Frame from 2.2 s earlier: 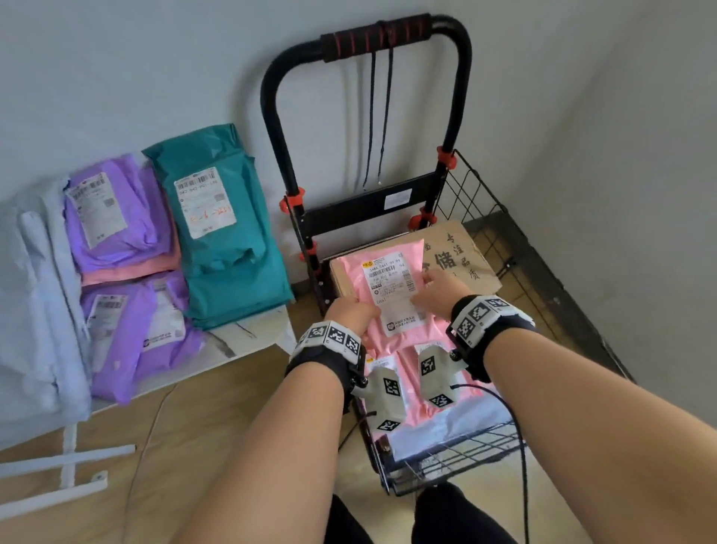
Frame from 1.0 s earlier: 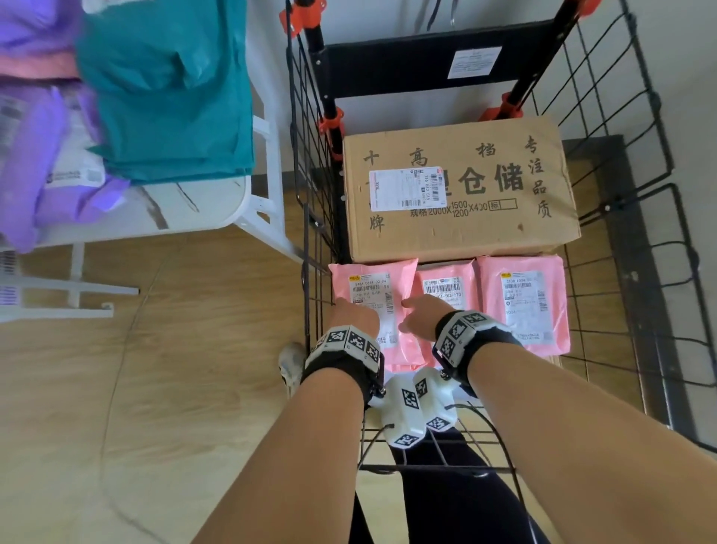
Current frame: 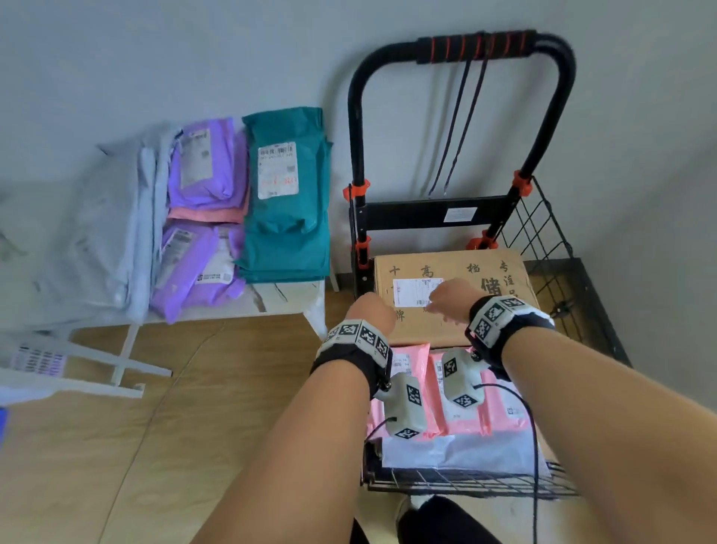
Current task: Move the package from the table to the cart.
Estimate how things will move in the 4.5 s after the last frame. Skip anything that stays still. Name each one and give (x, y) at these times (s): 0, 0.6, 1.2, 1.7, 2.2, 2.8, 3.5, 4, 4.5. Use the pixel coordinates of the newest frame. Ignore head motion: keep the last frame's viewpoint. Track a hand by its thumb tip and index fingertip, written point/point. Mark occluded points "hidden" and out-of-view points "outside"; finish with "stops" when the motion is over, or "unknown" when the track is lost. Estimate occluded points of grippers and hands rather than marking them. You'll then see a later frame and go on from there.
purple mailer with white label: (181, 267) (181, 267) (187, 257) (192, 258) (180, 252) (240, 216) (425, 299) (458, 383) (455, 386)
left hand: (380, 308)/(380, 310) (198, 270)/(212, 265) (145, 287)/(161, 286) (145, 286)/(161, 281) (138, 270)/(155, 266) (209, 243)/(213, 248) (392, 310)/(392, 319) (422, 386)/(421, 395) (427, 392)/(421, 387)
right hand: (429, 306)/(433, 307) (259, 255)/(263, 253) (192, 278)/(195, 284) (185, 281)/(200, 278) (196, 251)/(189, 248) (275, 222)/(274, 212) (467, 319)/(461, 310) (496, 392)/(501, 388) (493, 385)/(491, 387)

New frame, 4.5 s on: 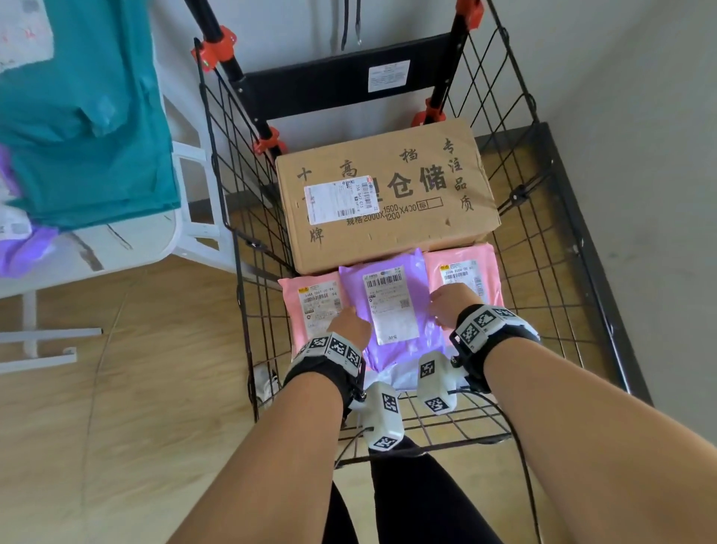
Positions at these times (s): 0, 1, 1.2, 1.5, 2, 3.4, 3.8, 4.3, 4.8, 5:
purple mailer with yellow-marked label: (17, 224) (17, 224) (17, 224) (17, 224) (17, 224) outside outside (125, 231) (418, 262) (459, 274)
left hand: (358, 324)/(353, 316) (312, 282)/(319, 267) (261, 266)/(274, 253) (91, 280)/(117, 268) outside outside outside (75, 272)/(88, 282) (356, 296)/(361, 296) (409, 308)/(409, 300)
right hand: (435, 303)/(434, 303) (398, 285)/(392, 268) (338, 254)/(344, 244) (186, 243)/(193, 240) outside outside outside (174, 311)/(158, 308) (488, 319)/(467, 319) (524, 313)/(508, 309)

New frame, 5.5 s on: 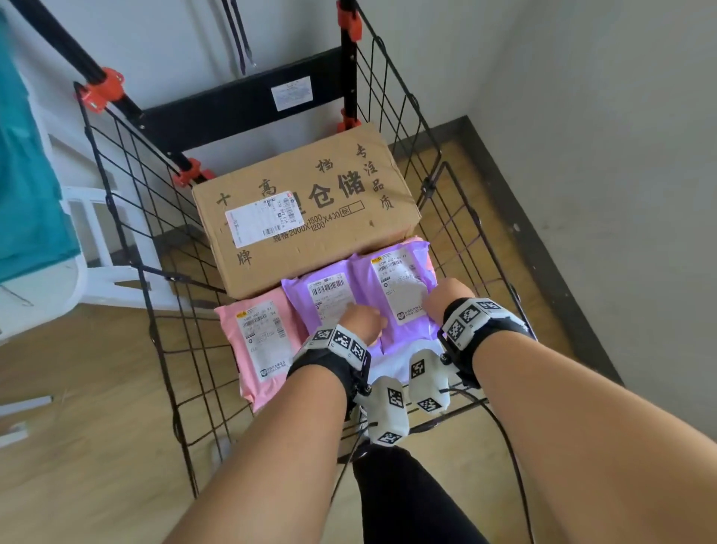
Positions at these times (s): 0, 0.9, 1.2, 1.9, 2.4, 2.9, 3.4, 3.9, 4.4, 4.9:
purple mailer with yellow-marked label: (398, 289) (400, 286) (402, 284) (396, 274) stops
left hand: (380, 322)/(378, 319) (337, 326)/(349, 294) (332, 320)/(345, 293) (194, 297)/(219, 274) outside outside outside outside outside outside
right hand: (429, 297)/(435, 298) (402, 298)/(389, 273) (403, 296)/(383, 276) (332, 288)/(338, 273) (60, 327)/(92, 295) outside outside outside outside outside

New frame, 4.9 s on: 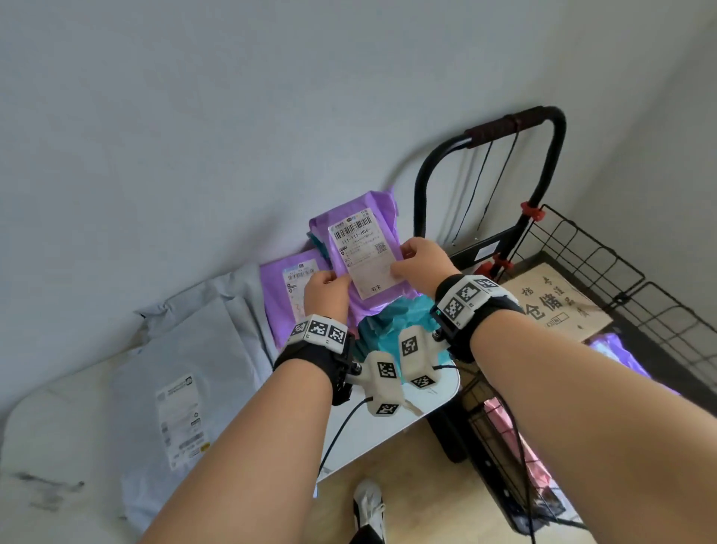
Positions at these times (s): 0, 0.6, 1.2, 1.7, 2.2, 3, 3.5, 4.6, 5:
plump purple mailer with white label: (363, 252) (564, 333) (595, 371) (575, 400) (556, 437) (559, 452) (552, 457) (567, 475) (567, 475)
left hand: (348, 278)/(350, 282) (550, 348)/(554, 355) (576, 375)/(584, 376) (571, 406)/(561, 410) (567, 449)/(557, 452) (555, 445)/(547, 448) (566, 459)/(549, 457) (469, 415)/(461, 405) (346, 460)/(353, 451)
right hand: (395, 267)/(393, 259) (622, 357)/(603, 339) (637, 377)/(626, 368) (622, 394)/(609, 390) (590, 428)/(594, 427) (572, 422)/(551, 411) (576, 428)/(546, 412) (540, 387)/(529, 383) (421, 408)/(414, 397)

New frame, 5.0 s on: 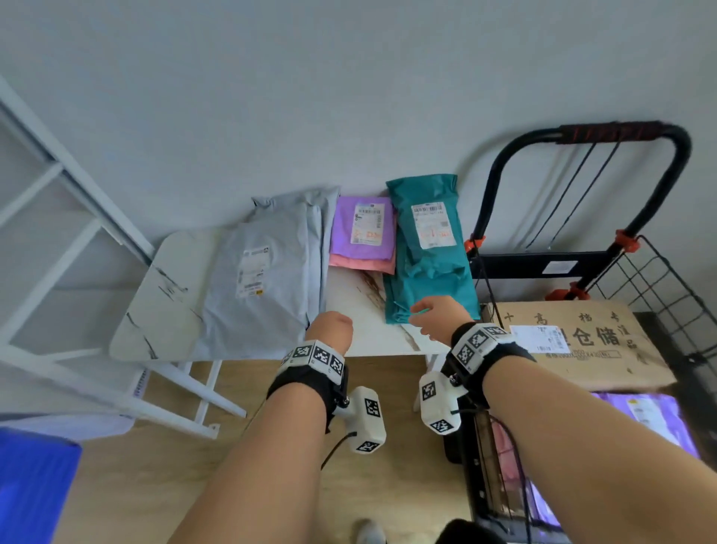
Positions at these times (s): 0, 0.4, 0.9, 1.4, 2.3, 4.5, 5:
flat purple mailer with red writing: (364, 228) (364, 228) (363, 225) (360, 222) (440, 273) (601, 464) (593, 473)
left hand: (341, 325)/(350, 328) (327, 270)/(333, 271) (331, 249)/(334, 251) (329, 254)/(337, 257) (399, 293)/(401, 295) (582, 445)/(576, 439) (579, 455)/(567, 456)
right hand: (411, 317)/(411, 313) (377, 264)/(383, 256) (377, 244)/(386, 237) (379, 234)/(372, 234) (490, 303)/(473, 298) (639, 454)/(629, 444) (619, 456)/(607, 450)

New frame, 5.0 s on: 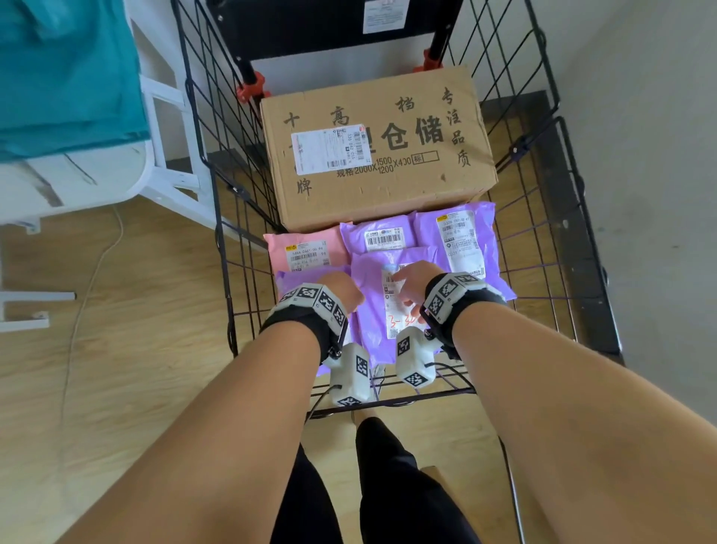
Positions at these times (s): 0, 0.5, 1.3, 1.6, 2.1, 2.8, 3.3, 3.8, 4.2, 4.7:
pink mailer with red writing: outside outside outside outside outside outside outside outside outside (277, 182)
left hand: (356, 297)/(352, 297) (302, 229)/(304, 221) outside outside outside outside outside outside outside (195, 183)/(212, 199)
right hand: (401, 289)/(398, 281) (410, 257)/(404, 268) (35, 160)/(65, 155) outside outside outside outside outside outside (385, 228)/(352, 240)

